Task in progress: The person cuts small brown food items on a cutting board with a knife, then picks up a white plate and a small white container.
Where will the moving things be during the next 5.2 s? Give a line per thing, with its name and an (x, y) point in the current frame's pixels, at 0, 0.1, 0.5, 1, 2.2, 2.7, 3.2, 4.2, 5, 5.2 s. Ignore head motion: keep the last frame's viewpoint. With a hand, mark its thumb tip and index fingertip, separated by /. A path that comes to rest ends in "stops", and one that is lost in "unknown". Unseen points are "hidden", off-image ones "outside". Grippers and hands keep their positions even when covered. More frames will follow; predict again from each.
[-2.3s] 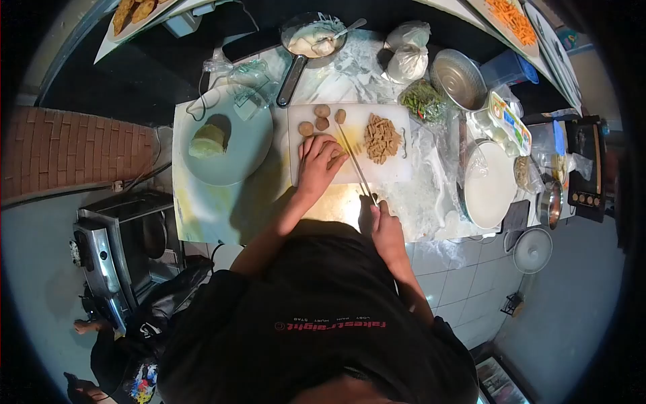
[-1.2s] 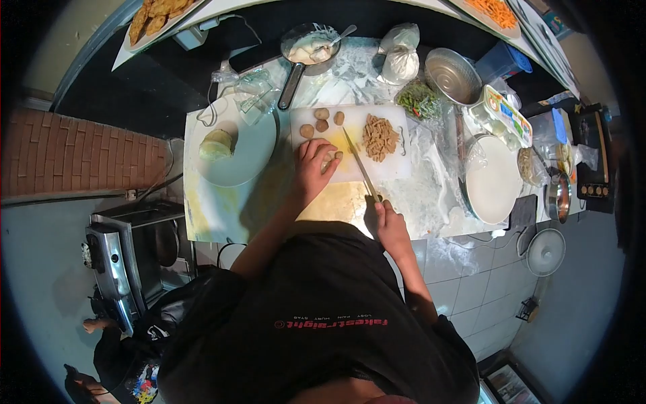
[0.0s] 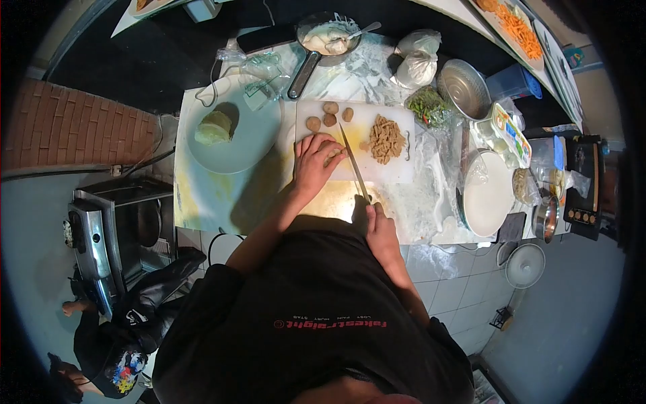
right hand: (369, 207)/(371, 209) (369, 207)/(372, 210) (368, 210)/(371, 215) (366, 210)/(372, 214) (362, 201)/(368, 201) (363, 199)/(369, 201) (363, 202)/(369, 202) (378, 206)/(379, 208) (371, 194)/(372, 195) (378, 197)/(378, 198)

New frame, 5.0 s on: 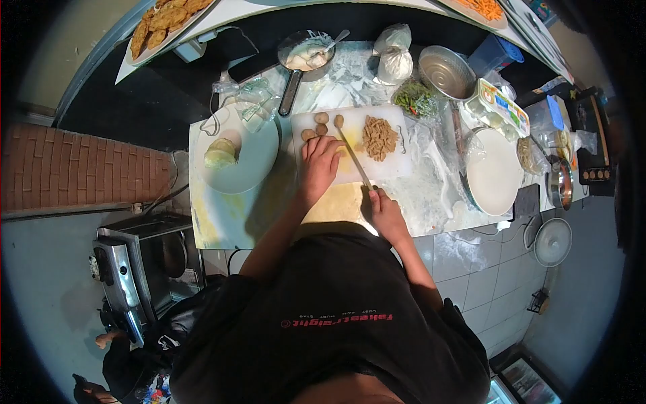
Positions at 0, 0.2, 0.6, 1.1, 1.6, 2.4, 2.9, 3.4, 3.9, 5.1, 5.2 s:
right hand: (372, 191)/(375, 193) (379, 193)/(381, 195) (380, 192)/(382, 195) (373, 192)/(376, 196) (374, 196)/(378, 200) (371, 195)/(377, 200) (377, 198)/(385, 202) (374, 198)/(381, 202) stops

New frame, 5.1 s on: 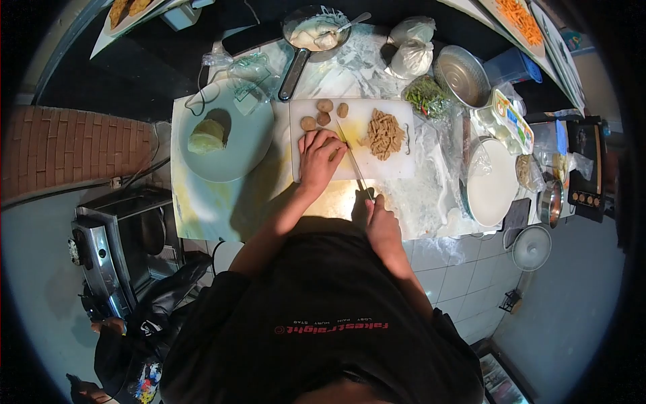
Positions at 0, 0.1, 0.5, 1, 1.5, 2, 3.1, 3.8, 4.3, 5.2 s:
kitchen knife with black handle: (355, 167) (356, 167) (369, 165) (377, 170) (371, 169) (360, 169) stops
right hand: (368, 200)/(376, 203) (368, 198)/(375, 201) (381, 197)/(382, 200) (388, 202)/(382, 208) (382, 201)/(383, 202) (372, 203)/(374, 199) (374, 205)/(376, 211) (369, 199)/(373, 204) stops

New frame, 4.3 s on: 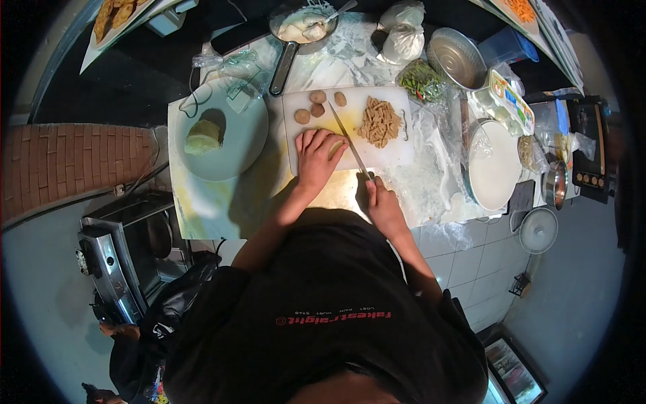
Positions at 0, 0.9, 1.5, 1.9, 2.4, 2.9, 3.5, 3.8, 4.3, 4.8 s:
kitchen knife with black handle: (355, 154) (356, 157) (355, 155) (356, 161) (369, 161) (369, 168) (366, 164) (366, 165) (365, 168) (365, 174)
left hand: (345, 147)/(341, 141) (344, 148)/(340, 142) (343, 146)/(339, 140) (336, 144)/(334, 136) (348, 146)/(344, 133) (331, 126)/(332, 114) (349, 151)/(345, 138) (349, 153)/(343, 142) (342, 154)/(338, 138) (332, 156)/(328, 148)
right hand: (368, 182)/(372, 185) (369, 186)/(373, 193) (363, 182)/(369, 184) (371, 191)/(379, 192) (384, 193)/(387, 199) (383, 198)/(385, 201) (379, 196)/(374, 202) (379, 198)/(373, 204) (380, 200)/(375, 202) (380, 204)/(376, 205)

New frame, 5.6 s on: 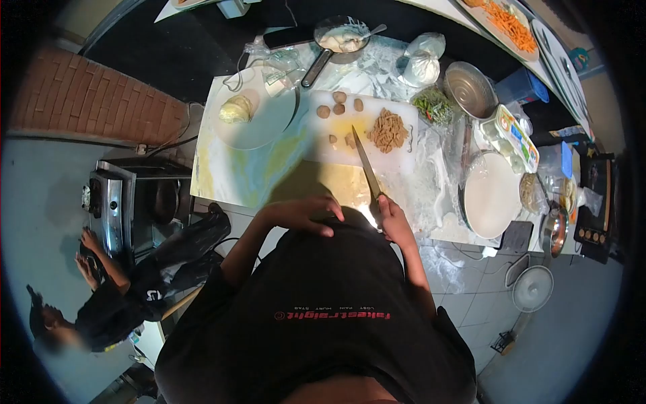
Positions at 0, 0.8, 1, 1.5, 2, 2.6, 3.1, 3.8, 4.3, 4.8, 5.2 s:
kitchen knife with black handle: (368, 172) (373, 174) (381, 176) (404, 183) (436, 196) (491, 275) (492, 294) (509, 258) (511, 229) stops
left hand: (330, 233)/(338, 217) (339, 155)/(329, 124) (346, 157)/(338, 128) (347, 158)/(339, 133) (387, 177)/(386, 176) (470, 266)/(466, 270) (470, 290)/(468, 292) (465, 201)/(458, 184) (470, 201)/(464, 178) (476, 201)/(473, 181) (470, 204)/(465, 184)
right hand: (380, 196)/(377, 199) (382, 202)/(378, 206) (391, 202)/(387, 205) (411, 205)/(403, 207) (433, 225)/(434, 226) (474, 298)/(465, 301) (478, 307)/(467, 313) (495, 264)/(489, 262) (500, 236)/(499, 234) stops

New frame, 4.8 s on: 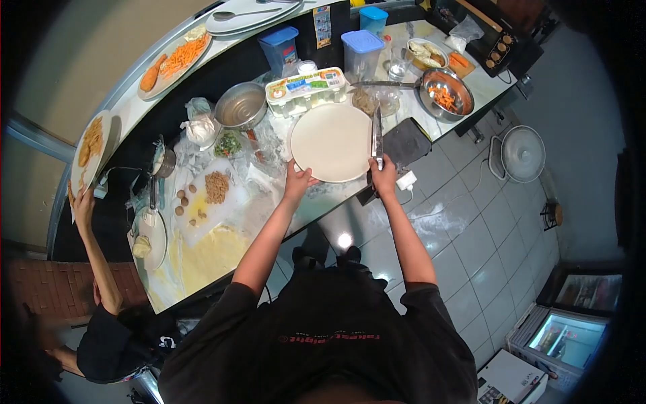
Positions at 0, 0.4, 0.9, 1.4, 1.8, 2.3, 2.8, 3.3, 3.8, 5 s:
kitchen knife with black handle: (378, 141) (375, 145) (375, 135) (383, 141) (328, 187) (230, 227) (207, 229) stops
left hand: (310, 168)/(298, 157) (307, 175)/(294, 166) (308, 168)/(294, 158) (302, 187)/(299, 185) (277, 223)/(281, 224) (198, 231)/(194, 228) (199, 221)/(192, 216) (192, 225)/(187, 218) (192, 224)/(187, 218) (193, 215)/(193, 207)
right hand: (371, 158)/(376, 157) (369, 163)/(373, 161) (369, 153)/(375, 150) (376, 159)/(382, 157) (340, 213)/(341, 201) (250, 246)/(240, 228) (223, 246)/(215, 232) stops

